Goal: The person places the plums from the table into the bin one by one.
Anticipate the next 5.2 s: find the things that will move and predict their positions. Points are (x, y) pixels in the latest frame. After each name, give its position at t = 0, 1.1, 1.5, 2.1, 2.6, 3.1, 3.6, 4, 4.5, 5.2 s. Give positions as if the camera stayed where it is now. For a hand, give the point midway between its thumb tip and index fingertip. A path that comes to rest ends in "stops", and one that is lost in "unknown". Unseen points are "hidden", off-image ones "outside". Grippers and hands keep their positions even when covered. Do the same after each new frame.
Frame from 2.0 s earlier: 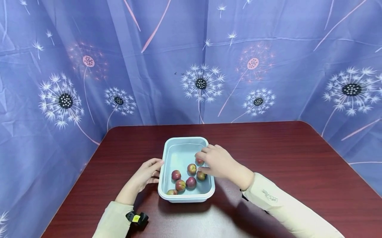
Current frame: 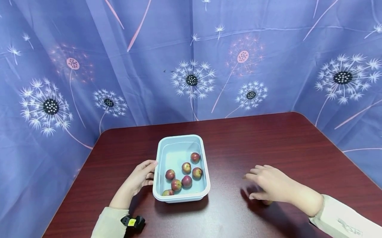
dark red plum: (266, 200) (263, 194) (258, 187) (246, 173) (235, 159) (220, 153) (201, 148) (192, 149) (184, 156) (181, 167)
right hand: (249, 187) (267, 199) (262, 194) (248, 175) (236, 162) (220, 155) (201, 150) (192, 151) (185, 159) (183, 170)

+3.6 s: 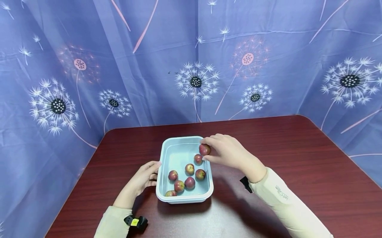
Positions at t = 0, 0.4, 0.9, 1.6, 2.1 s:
dark red plum: (205, 149) (195, 150) (187, 157) (184, 168) (182, 173)
right hand: (205, 152) (196, 152) (189, 160) (186, 171) (185, 170)

